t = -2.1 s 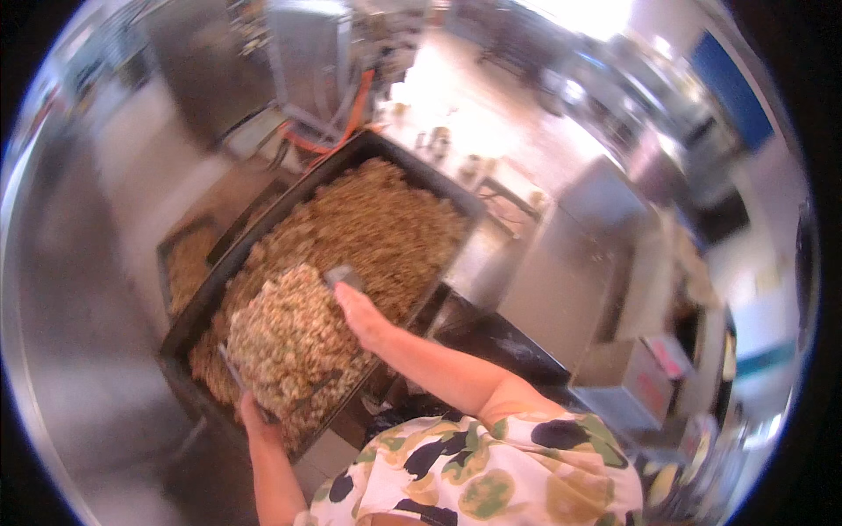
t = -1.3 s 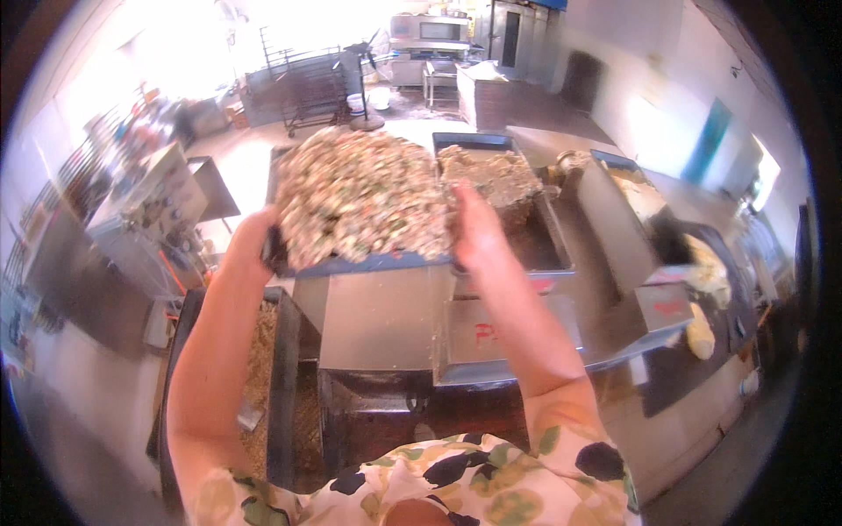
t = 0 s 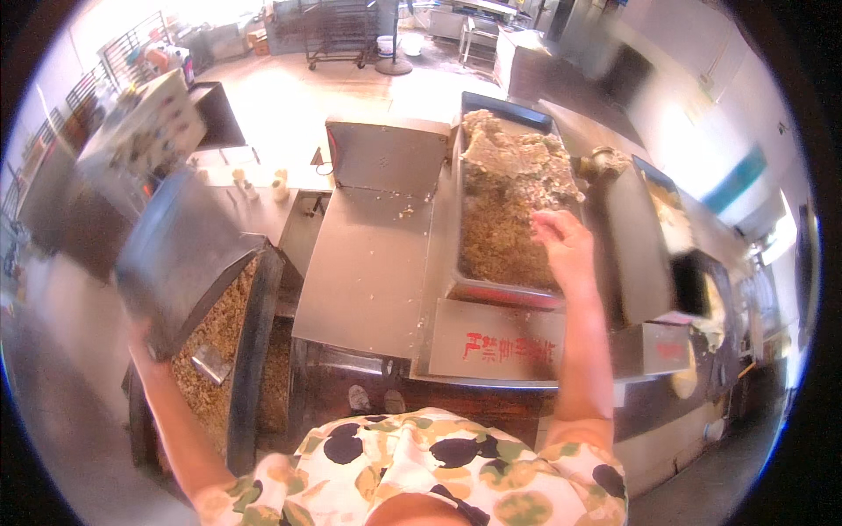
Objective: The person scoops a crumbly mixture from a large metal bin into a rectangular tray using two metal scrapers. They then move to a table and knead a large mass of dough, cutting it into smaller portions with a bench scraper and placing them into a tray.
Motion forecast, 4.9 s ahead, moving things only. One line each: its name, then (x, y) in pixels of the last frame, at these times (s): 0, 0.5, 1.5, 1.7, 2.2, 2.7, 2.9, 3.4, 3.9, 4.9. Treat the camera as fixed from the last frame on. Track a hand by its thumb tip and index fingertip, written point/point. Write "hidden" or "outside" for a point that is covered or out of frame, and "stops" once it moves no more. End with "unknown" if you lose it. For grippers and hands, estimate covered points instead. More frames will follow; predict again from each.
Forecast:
metal scoop tray: (182, 260) (185, 426) (183, 411) stops
left hand: (141, 321)/(145, 310) (188, 450)/(190, 455) (409, 237)/(380, 206) (403, 203)/(377, 181) (420, 195)/(416, 191) (410, 199)/(412, 192) (422, 213)/(422, 198) (413, 313)/(415, 279) (342, 290)/(330, 264) (524, 197)/(558, 190)
right hand: (537, 223)/(532, 213) (531, 217)/(530, 209) (525, 222)/(525, 217) (524, 221)/(522, 217) (526, 218)/(525, 214) (525, 216)/(523, 212) (527, 217)/(525, 213) (530, 221)/(530, 217) (541, 232)/(543, 228) (555, 228)/(556, 226)

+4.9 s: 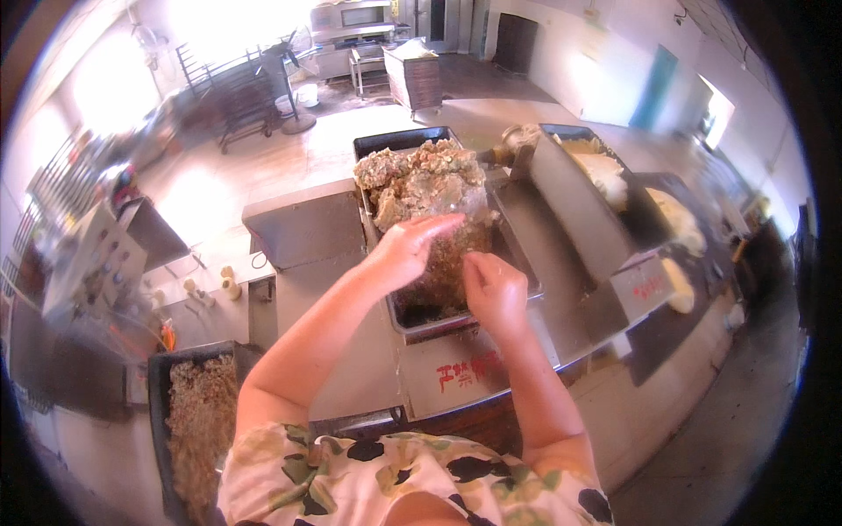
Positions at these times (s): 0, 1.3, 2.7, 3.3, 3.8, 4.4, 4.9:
heap of crumbly nut mixture: (424, 184) (452, 201) (444, 225) (424, 196) stops
left hand: (431, 240)/(461, 220) (451, 282)/(430, 252) (464, 295)/(473, 260) (468, 214)/(474, 229) (474, 225)/(472, 220) (498, 240)/(489, 246) (481, 222)/(485, 229)
right hand: (470, 262)/(470, 259) (472, 254)/(472, 251) (505, 250)/(505, 236) (472, 281)/(471, 255) (466, 285)/(464, 279) (466, 291)/(463, 280) (460, 292)/(461, 277)

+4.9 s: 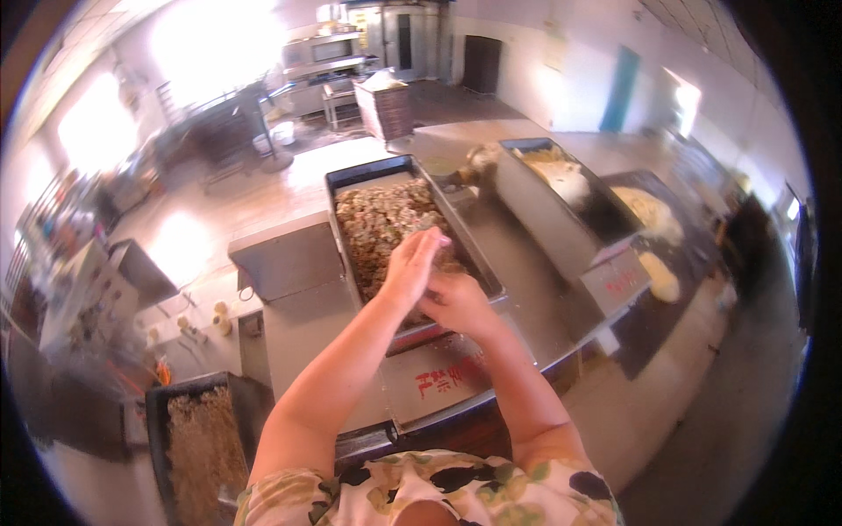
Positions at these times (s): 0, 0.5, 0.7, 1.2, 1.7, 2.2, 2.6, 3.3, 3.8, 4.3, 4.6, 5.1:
left hand: (435, 233)/(443, 240) (439, 234)/(438, 248) (402, 215)/(443, 238) (362, 216)/(401, 209) (402, 236)/(420, 203) (413, 270)/(409, 253) (461, 283)/(453, 258) (645, 363)/(646, 358) (659, 326)/(655, 325) (657, 303)/(653, 302) (666, 286)/(656, 282) (665, 271)/(648, 260)
right hand: (423, 298)/(422, 285) (436, 275)/(439, 272) (437, 266)/(437, 263) (401, 259)/(401, 234) (446, 202)/(420, 210) (431, 300)/(437, 278) (584, 362)/(588, 338) (683, 404)/(675, 406) (700, 342)/(693, 347) (694, 312)/(688, 315) (689, 299)/(692, 290) (668, 274)/(668, 260)

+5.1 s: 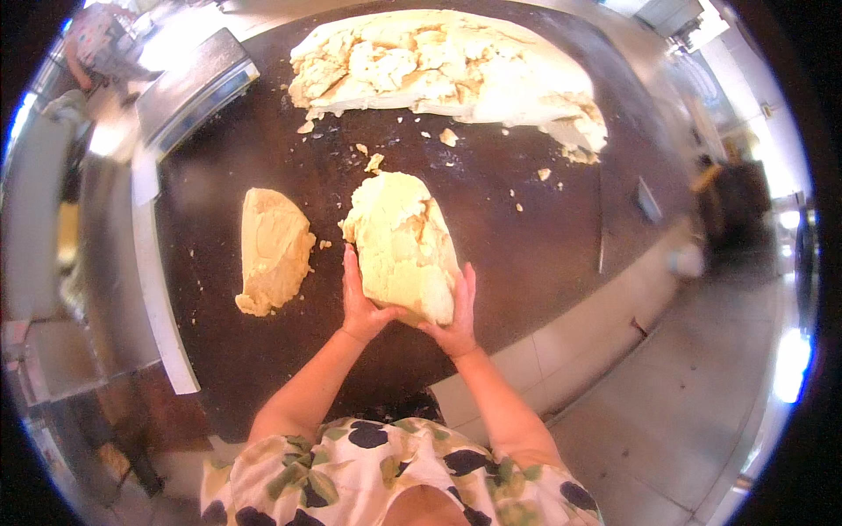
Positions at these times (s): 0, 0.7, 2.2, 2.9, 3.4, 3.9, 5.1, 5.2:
larger dough chunk: (401, 247) (443, 159) (504, 197) hidden hidden hidden hidden hidden
smaller dough chunk: (274, 250) (274, 250) (274, 250) (274, 250) (274, 250) (274, 250) (18, 266) hidden
left hand: (407, 313)/(349, 250) (448, 115)/(408, 92) (528, 311)/(431, 202) unknown
right hand: (414, 328)/(463, 272) (486, 116)/(469, 131) (538, 191)/(486, 180) unknown

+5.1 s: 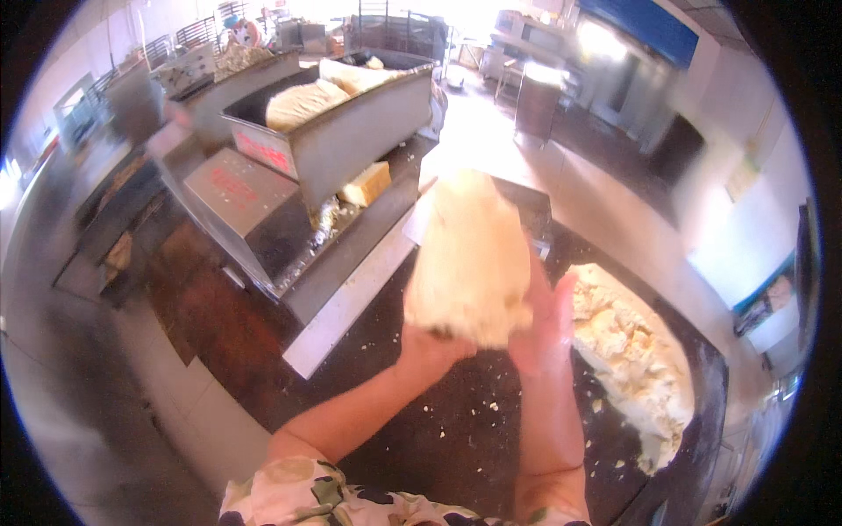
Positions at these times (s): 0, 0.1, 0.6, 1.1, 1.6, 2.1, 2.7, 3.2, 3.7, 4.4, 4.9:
smaller dough chunk: (470, 260) (441, 165) (311, 40) (318, 67) (338, 75) stops
left hand: (491, 333)/(450, 264) (478, 255)/(426, 176) (296, 70)/(265, 59) (292, 100)/(299, 70) (276, 112)/(287, 96) (270, 125)/(268, 89) unknown
right hand: (586, 280)/(513, 241) (626, 252)/(546, 190) (574, 398)/(549, 380) (503, 476)/(492, 467) (478, 501)/(472, 493) (429, 491)/(452, 490) stops

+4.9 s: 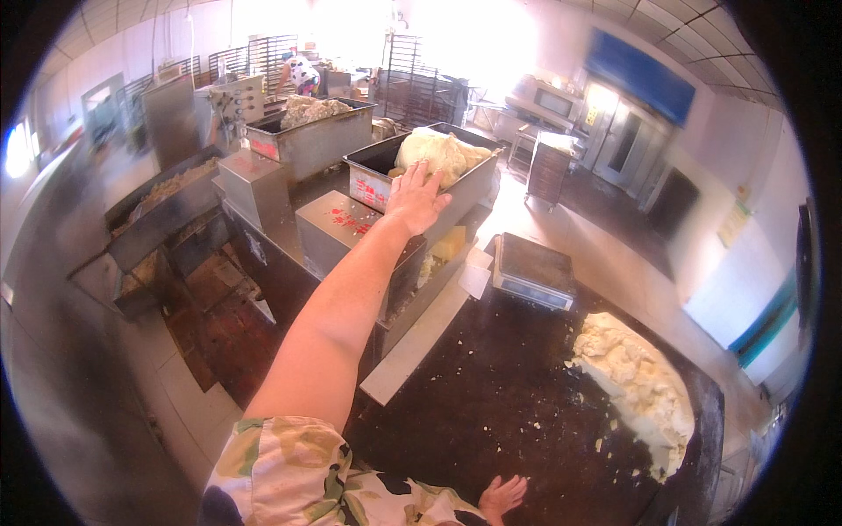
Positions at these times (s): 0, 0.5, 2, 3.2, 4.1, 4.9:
long knife: (640, 514) (640, 514) (640, 514) (640, 514) (640, 514) (673, 494)
right hand: (498, 481)/(519, 478) (498, 481)/(519, 478) (498, 482)/(519, 479) (505, 475)/(524, 472) outside (679, 493)/(684, 491)

